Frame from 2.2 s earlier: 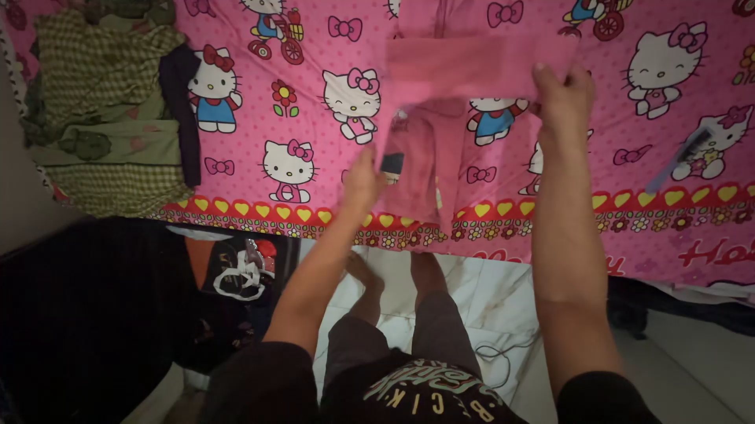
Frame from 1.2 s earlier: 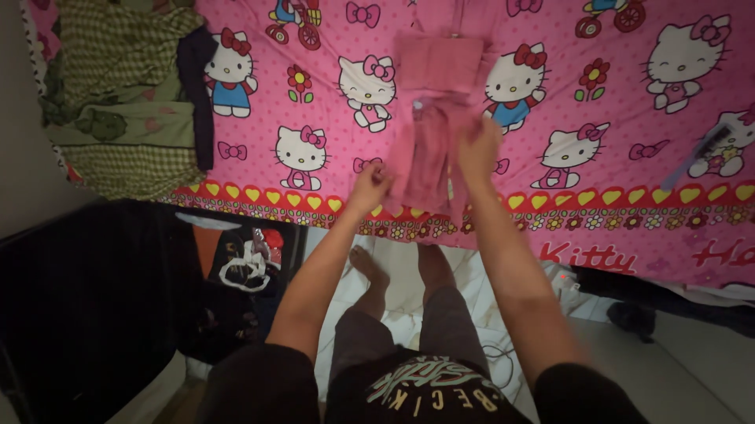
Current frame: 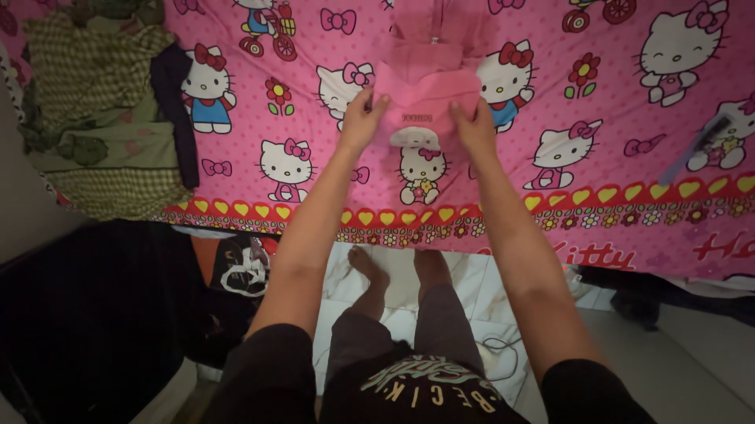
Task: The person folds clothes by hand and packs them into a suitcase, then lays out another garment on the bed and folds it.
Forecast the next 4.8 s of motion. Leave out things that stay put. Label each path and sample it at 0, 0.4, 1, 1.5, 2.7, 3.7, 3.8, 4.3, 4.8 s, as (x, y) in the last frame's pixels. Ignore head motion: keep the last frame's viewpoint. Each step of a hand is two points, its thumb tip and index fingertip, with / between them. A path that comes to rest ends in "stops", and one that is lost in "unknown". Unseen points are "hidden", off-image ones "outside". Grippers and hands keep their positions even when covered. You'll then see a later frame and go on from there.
pink hooded top: (427, 80) (423, 84) (422, 74) (422, 134) (411, 99) (400, 125) (403, 128) (409, 130) (399, 145)
left hand: (387, 98)/(378, 92) (381, 91)/(369, 102) (376, 131)/(377, 116) (375, 177)/(374, 166) (360, 139)/(340, 139) (367, 98)/(340, 75) (374, 91)/(359, 78) (385, 140)/(354, 133) (362, 170)/(368, 155)
right hand: (456, 105)/(460, 98) (456, 106)/(470, 108) (448, 146)/(452, 112) (456, 187)/(461, 172) (434, 91)/(453, 60) (422, 138)/(436, 128) (426, 136)/(442, 124) (428, 140)/(436, 125) (442, 147)/(430, 139)

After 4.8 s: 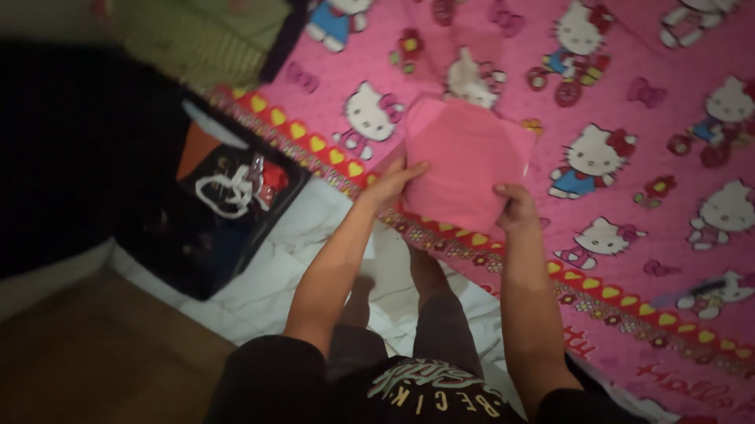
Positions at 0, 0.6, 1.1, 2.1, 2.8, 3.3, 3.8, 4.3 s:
pink hooded top: (465, 163) (154, 341) outside (98, 318) (171, 263) (186, 359) stops
left hand: (426, 165)/(431, 153) (213, 294)/(239, 268) outside/(157, 397) (187, 302)/(173, 289) (250, 255)/(236, 247) (204, 263)/(206, 254) (181, 338)/(183, 322) (240, 416)/(238, 405)
right hand: (498, 187)/(487, 173) (310, 281)/(299, 241) (178, 378)/(183, 355) (180, 262)/(177, 249) (233, 245)/(214, 241) (201, 264)/(206, 254) (178, 333)/(184, 319) (234, 409)/(236, 399)

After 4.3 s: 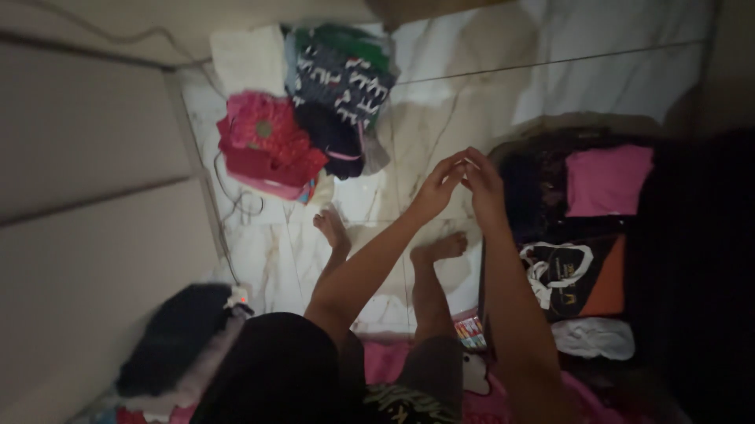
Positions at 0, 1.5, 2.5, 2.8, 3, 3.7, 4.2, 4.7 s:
navy FILA-print pants: (342, 85) (421, 74) (385, 119) (363, 78) (373, 79) hidden hidden outside
left hand: (461, 169)/(464, 152) (350, 177)/(355, 172) (313, 162)/(343, 151) (306, 171)/(328, 133) (290, 273)/(296, 221) unknown
right hand: (472, 163)/(471, 148) (371, 87)/(379, 91) (392, 121)/(381, 106) (316, 274)/(287, 237) outside unknown

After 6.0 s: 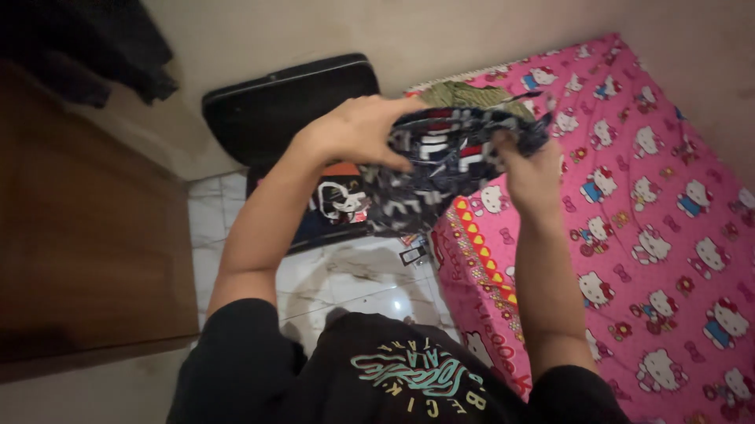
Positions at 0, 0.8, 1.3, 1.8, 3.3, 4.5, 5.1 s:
navy FILA-print pants: (446, 159) (651, 222) (715, 339) outside outside (542, 323) (527, 322)
left hand: (405, 163)/(424, 116) (619, 107)/(625, 100) (728, 216)/(729, 198) outside (712, 238)/(747, 235) (514, 286)/(514, 283) (491, 306)/(484, 302)
right hand: (495, 138)/(494, 138) outside outside outside outside (549, 376)/(551, 377) (517, 359)/(512, 362)

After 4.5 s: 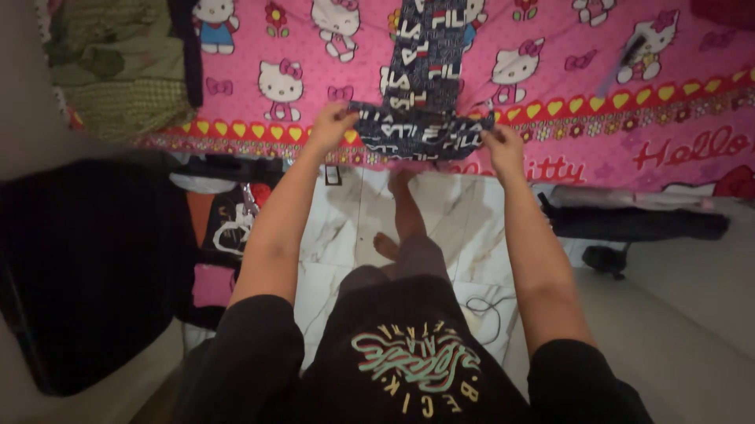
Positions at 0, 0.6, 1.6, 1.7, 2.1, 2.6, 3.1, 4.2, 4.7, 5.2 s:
navy FILA-print pants: (421, 104) (419, 103) (420, 85) (421, 62) (425, 44) (422, 46) (418, 80) (401, 62) (381, 116) (280, 161)
left hand: (358, 117)/(357, 111) (379, 144)/(373, 146) (379, 112)/(374, 97) (377, 76)/(373, 62) (388, 66)/(386, 90) (395, 91)/(399, 91) (387, 97)/(393, 101) (383, 81)/(380, 79) (340, 113)/(347, 94) (265, 201)/(249, 180)
right hand: (482, 134)/(486, 130) (449, 150)/(452, 152) (481, 105)/(478, 103) (484, 69)/(483, 64) (491, 72)/(486, 80) (444, 90)/(440, 92) (451, 93)/(447, 99) (408, 126)/(406, 127) (421, 86)/(404, 91) (317, 161)/(300, 141)

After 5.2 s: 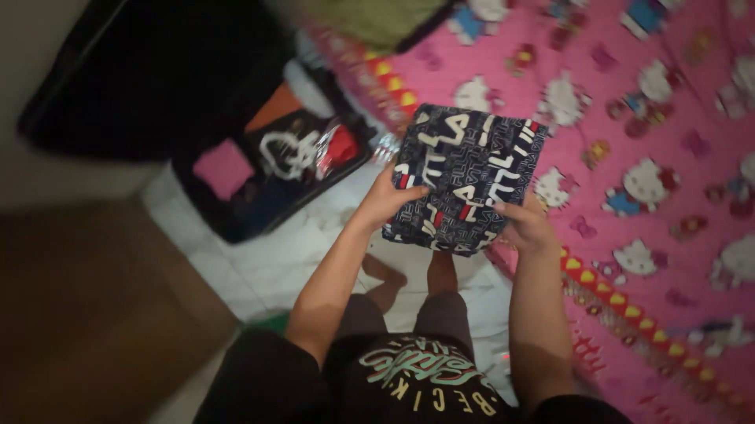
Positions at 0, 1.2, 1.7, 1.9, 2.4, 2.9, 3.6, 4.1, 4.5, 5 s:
navy FILA-print pants: (465, 179) (195, 299) (239, 276) (260, 259) (264, 225) (256, 234) (264, 239) (239, 236) (198, 245) (198, 245)
left hand: (426, 193)/(423, 165) (191, 323)/(176, 306) (236, 293)/(236, 284) (260, 277)/(262, 273) (253, 238)/(258, 234) (263, 233)/(243, 231) (271, 233)/(248, 232) (270, 241)/(254, 238) (231, 255)/(234, 238) (210, 331)/(211, 314)
right hand: (494, 208)/(491, 180) (231, 293)/(220, 265) (259, 269)/(253, 255) (278, 252)/(271, 240) (273, 219)/(268, 205) (264, 238)/(248, 223) (267, 240)/(255, 228) (259, 247)/(256, 233) (223, 247)/(227, 237) (206, 334)/(207, 319)

